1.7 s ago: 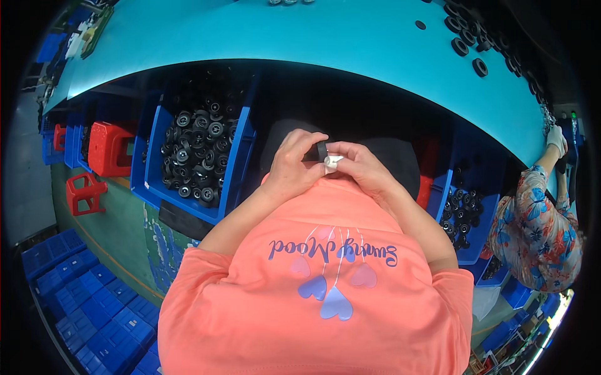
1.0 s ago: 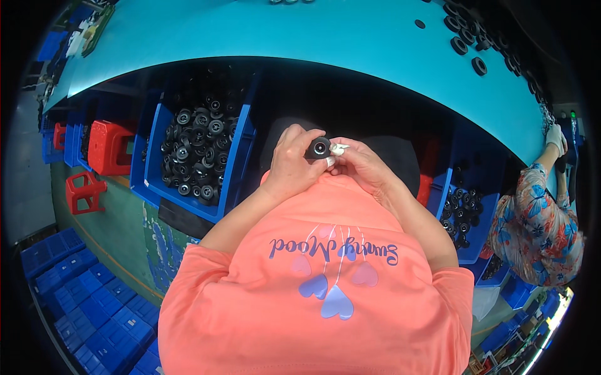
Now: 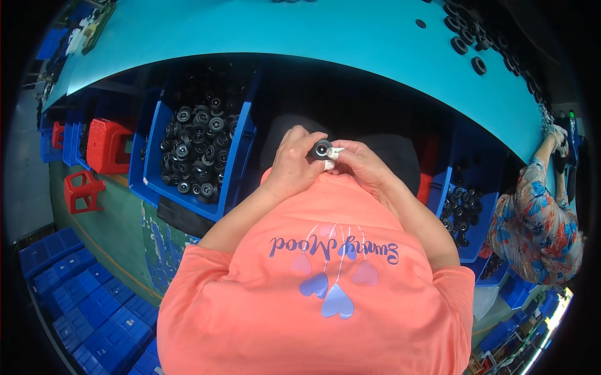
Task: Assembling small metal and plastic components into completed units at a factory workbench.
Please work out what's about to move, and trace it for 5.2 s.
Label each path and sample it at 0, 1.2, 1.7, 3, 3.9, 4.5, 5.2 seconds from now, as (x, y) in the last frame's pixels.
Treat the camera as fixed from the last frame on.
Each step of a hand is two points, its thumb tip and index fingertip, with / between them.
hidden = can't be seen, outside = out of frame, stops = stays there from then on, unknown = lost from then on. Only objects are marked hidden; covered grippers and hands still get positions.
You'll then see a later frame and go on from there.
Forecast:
black rubber tire: (479, 66) (479, 66) (479, 66) (479, 66) (479, 66) (479, 66) (469, 52)
left hand: (325, 163)/(323, 137) (306, 148)/(330, 143) (315, 142)/(323, 146) (310, 132)/(321, 144) (327, 153)/(325, 126) (227, 117)/(226, 103) (341, 117)/(354, 109)
right hand: (330, 150)/(322, 153) (341, 149)/(333, 132) (335, 150)/(330, 143) (334, 144)/(323, 144) (338, 137)/(328, 134) (371, 128)/(364, 118) (473, 65)/(465, 51)

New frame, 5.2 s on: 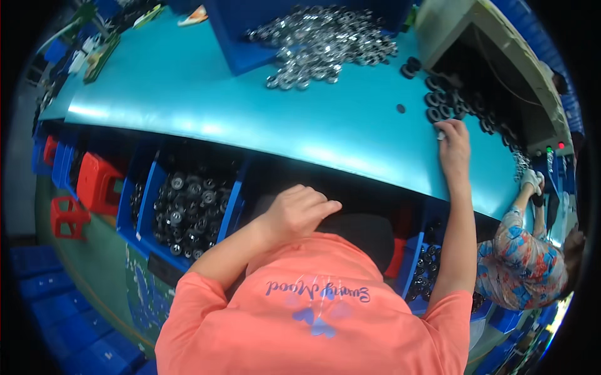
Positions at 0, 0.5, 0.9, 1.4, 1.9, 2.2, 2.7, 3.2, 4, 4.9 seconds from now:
black rubber tire: (444, 127) (394, 63) (366, 53) (371, 58) (379, 71) (374, 58) stops
chrome wheel hub: hidden hidden hidden hidden (387, 64) (382, 67) (374, 73) (388, 71) (383, 58) (376, 58)
left hand: (324, 209)/(335, 204) (387, 66)/(392, 70) (353, 43)/(379, 54) (357, 45)/(382, 55) (383, 86)/(377, 64) (376, 73)/(371, 66) (365, 62)/(370, 65) (360, 55)/(368, 60) (356, 51)/(365, 53) (361, 51)/(373, 51)
right hand: (447, 139)/(440, 126) (398, 82)/(403, 65) (394, 64)/(393, 50) (377, 77)/(379, 62) (388, 67)/(383, 60) (389, 59)/(379, 66) (374, 68)/(368, 65) (376, 73)/(374, 62) (380, 65)/(384, 51) (375, 68)/(377, 54)

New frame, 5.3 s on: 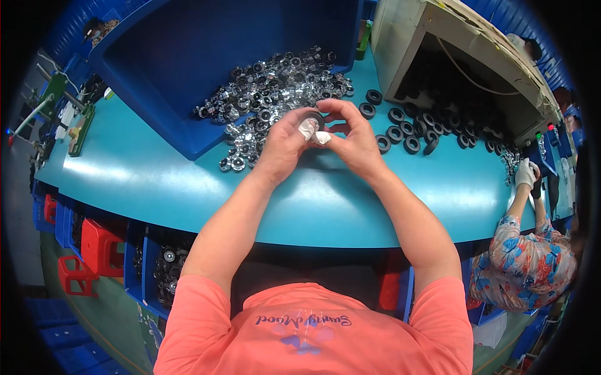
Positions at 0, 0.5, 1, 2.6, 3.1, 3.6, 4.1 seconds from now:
black rubber tire: (314, 120) (313, 121) (304, 122) (321, 124) (314, 127) (317, 134) (321, 130)
left hand: (312, 122)/(318, 110) (317, 123)/(320, 111) (309, 122)/(314, 112) (315, 123)/(324, 110) (306, 117)/(322, 118) (311, 122)/(326, 124) (321, 131)/(326, 118)
right hand: (317, 133)/(318, 111) (321, 128)/(320, 119) (320, 132)/(314, 123) (327, 127)/(322, 122) (320, 135)/(316, 128) (321, 138)/(317, 130) (330, 120)/(322, 123)

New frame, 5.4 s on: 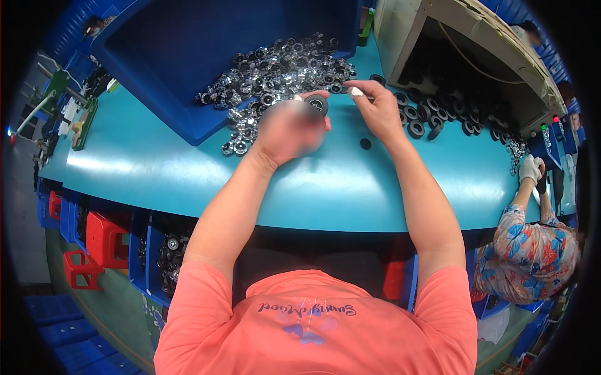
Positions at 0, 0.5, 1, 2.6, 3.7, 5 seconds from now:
black rubber tire: (370, 95) (369, 94) (330, 94) (308, 99) (303, 102) (310, 101)
left hand: (298, 94)/(328, 97) (174, 229)/(171, 214) (292, 124)/(300, 112) (309, 111)/(304, 95) (297, 97)/(307, 98) (297, 96)/(309, 97)
right hand: (351, 94)/(345, 84) (364, 106)/(372, 85) (331, 111)/(332, 83) (330, 103)/(322, 97) (332, 98)/(330, 97) (330, 105)/(334, 86)

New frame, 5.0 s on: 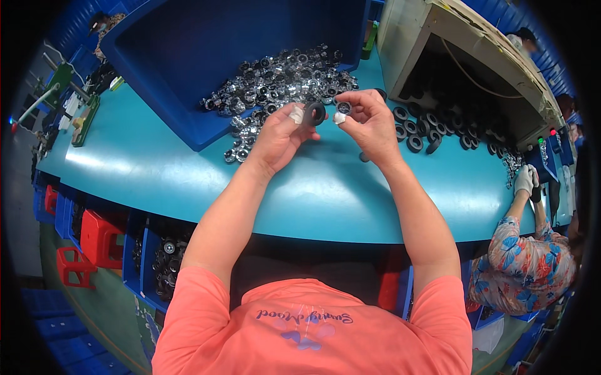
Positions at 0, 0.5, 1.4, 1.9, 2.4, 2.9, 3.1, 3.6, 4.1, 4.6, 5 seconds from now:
black rubber tire: (315, 114) (314, 115) (318, 111) (320, 119) (317, 117) (322, 108) (327, 109) (316, 115) stops
chrome wheel hub: (344, 108) (328, 116) hidden hidden hidden hidden hidden (327, 123) (335, 110) (327, 116) (325, 117)
left hand: (301, 108)/(313, 110) (304, 109)/(314, 111) (319, 129)/(316, 104) (328, 136)/(322, 107) (324, 133)/(318, 106) (319, 127)/(320, 103) (318, 120)/(323, 110) (316, 123)/(316, 125) (306, 113)/(315, 110) stops
right hand: (333, 119)/(338, 100) (327, 126)/(331, 104) (332, 122)/(319, 115) (332, 119)/(318, 119) (331, 119)/(323, 119) (326, 121)/(324, 118) (329, 119)/(325, 120) (325, 125)/(320, 122) (329, 121)/(331, 102) (327, 125)/(327, 107) (327, 126)/(326, 110)

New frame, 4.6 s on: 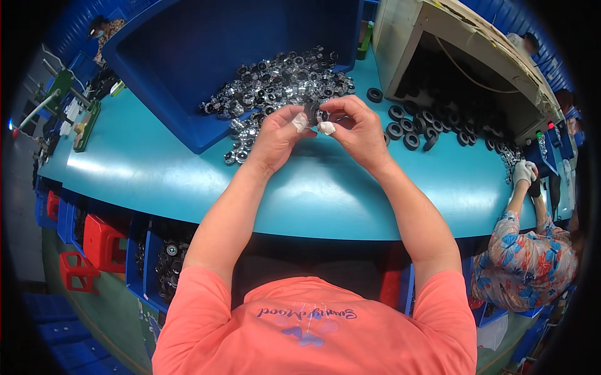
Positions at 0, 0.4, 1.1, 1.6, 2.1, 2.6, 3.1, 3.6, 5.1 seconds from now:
black rubber tire: (311, 113) (312, 114) (317, 120) (308, 115) (312, 117) (307, 119) (307, 122) (309, 117) (316, 126)
chrome wheel hub: (322, 116) (321, 118) (320, 125) (313, 121) (314, 123) (311, 124) (311, 127) (314, 123) (317, 125)
left hand: (304, 116)/(311, 112) (305, 116)/(312, 110) (319, 122)/(320, 107) (310, 118)/(315, 109) (315, 121)/(320, 108) (309, 120)/(315, 109) (310, 120)/(316, 112) (313, 120)/(318, 109) (328, 141)/(329, 114)
right hand: (322, 125)/(323, 108) (323, 127)/(321, 111) (323, 129)/(320, 115) (315, 130)/(318, 112) (320, 129)/(320, 115) (314, 130)/(316, 117) (315, 134)/(315, 120) (319, 124)/(316, 114) (322, 124)/(318, 119)

